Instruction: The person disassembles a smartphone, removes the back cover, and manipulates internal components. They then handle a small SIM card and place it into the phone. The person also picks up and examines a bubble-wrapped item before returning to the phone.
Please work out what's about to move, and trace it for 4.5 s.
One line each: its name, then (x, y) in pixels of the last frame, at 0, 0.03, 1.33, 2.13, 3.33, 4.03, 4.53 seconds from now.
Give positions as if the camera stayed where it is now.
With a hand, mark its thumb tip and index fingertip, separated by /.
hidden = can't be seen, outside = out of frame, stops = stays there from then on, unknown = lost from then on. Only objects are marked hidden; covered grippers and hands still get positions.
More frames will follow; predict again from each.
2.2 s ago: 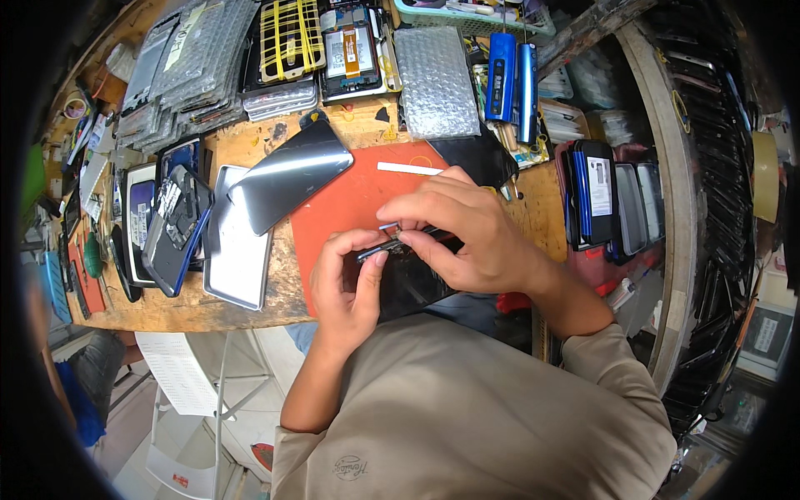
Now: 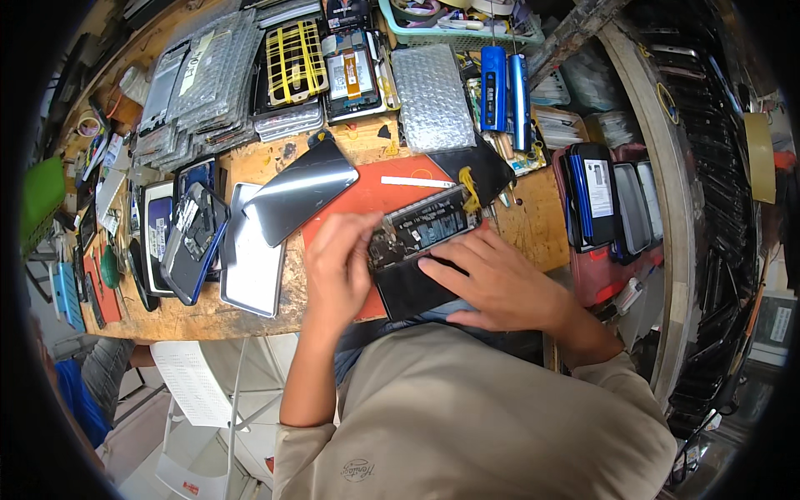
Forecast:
black phone cover panel: (422, 282) (423, 282) (380, 258) (388, 265) (190, 236) (181, 224) (181, 224)
LCD screen with silver back marked EK: (478, 169) (478, 169) (478, 169) (478, 169) (478, 169) (437, 177) (380, 229)
left hand: (365, 232)/(376, 216) (364, 228)/(374, 212) (339, 236)/(347, 227) (353, 250)/(356, 234) (203, 269)/(166, 221) (258, 249)/(249, 231) (329, 205)/(323, 188)
right hand: (453, 305)/(431, 266) (452, 304)/(429, 263) (413, 290)/(388, 230) (434, 287)/(394, 237) (415, 276)/(410, 237) (472, 209)/(468, 178) (440, 223)/(388, 246)

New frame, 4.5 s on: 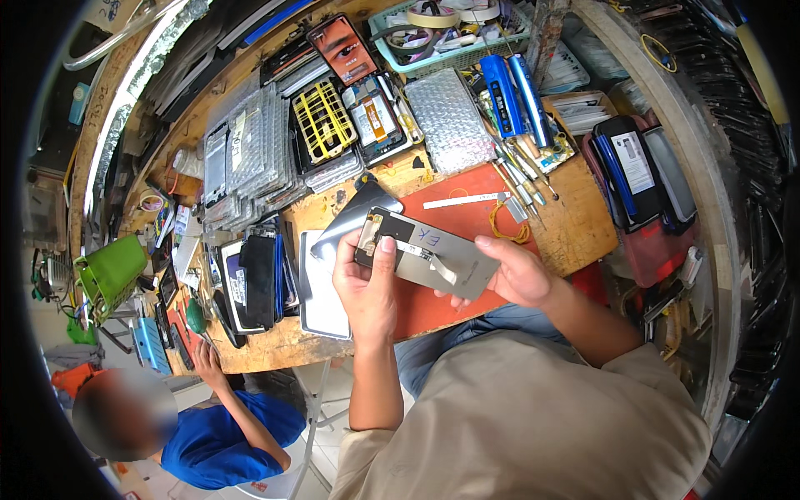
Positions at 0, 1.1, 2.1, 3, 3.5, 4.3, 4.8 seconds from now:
LCD screen with silver back marked EK: (428, 254) (556, 211) (546, 201) (557, 184) (440, 224) (442, 227) (343, 212)
bubble wrap sleeve: (450, 121) (421, 136) (453, 262) (432, 199) (345, 205) (419, 204) (340, 203)
left hand: (380, 241)/(374, 228) (415, 194)/(417, 184) (472, 288)/(411, 209) (401, 222)/(400, 200) (351, 218)/(354, 188) (380, 213)/(426, 153) (329, 233)/(322, 210)
right hand: (481, 239)/(440, 267) (558, 214)/(547, 195) (543, 222)/(536, 192) (522, 219)/(521, 196) (514, 226)/(501, 241) (475, 274)/(471, 265) (475, 284)/(482, 280)

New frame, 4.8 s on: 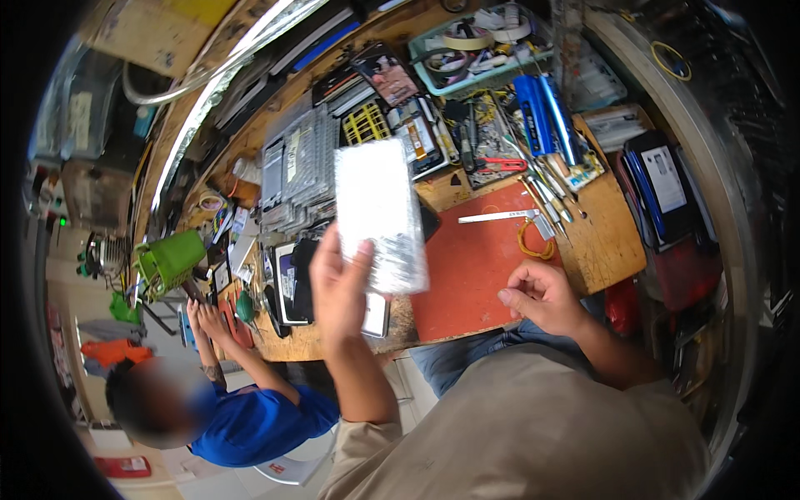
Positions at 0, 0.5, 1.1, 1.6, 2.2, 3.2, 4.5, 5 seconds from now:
bubble wrap sleeve: (379, 215) (291, 149) (302, 160) stops
black smartphone with glossy screen: (426, 221) (426, 221) (426, 221) (426, 221) (426, 221) (426, 221) (472, 253) (471, 257)
yellow rubber bands: (536, 240) (536, 240) (536, 240) (536, 240) (536, 240) hidden (533, 49) (700, 99)
left hand: (368, 241)/(365, 220) (298, 176)/(279, 162) outside outside (480, 368)/(487, 359) (454, 357)/(460, 352) (472, 280)/(448, 243) (474, 285)/(452, 248)
right hand: (500, 295)/(508, 293) (492, 306)/(499, 303) (499, 303)/(505, 302) (508, 287)/(511, 287) (521, 261)/(525, 260) (517, 234)/(517, 208) (567, 77)/(567, 71) (710, 149)/(719, 145)

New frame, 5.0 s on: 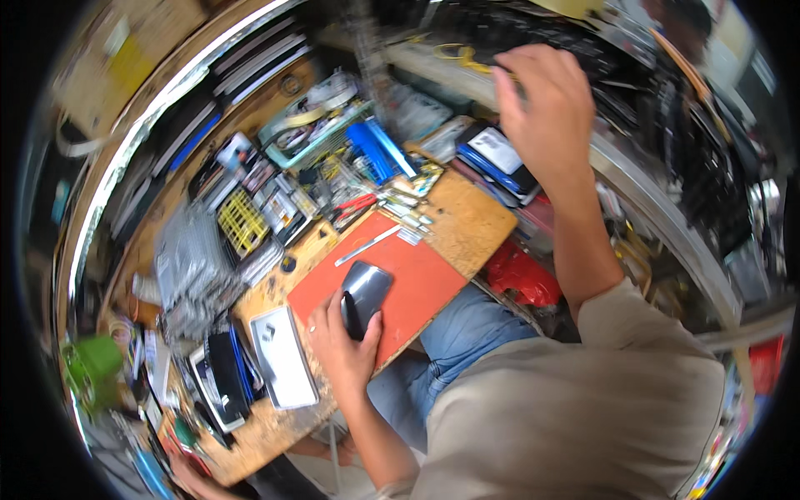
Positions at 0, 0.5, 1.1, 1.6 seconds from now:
black smartphone with glossy screen: (364, 297) (379, 336) stops
left hand: (377, 319)/(342, 293) (394, 383)/(340, 345) (389, 384)/(332, 336) (390, 382)/(330, 334)
right hand: (497, 84)/(502, 76) (408, 286)/(382, 275) (412, 285)/(388, 275) (430, 393)/(396, 364)

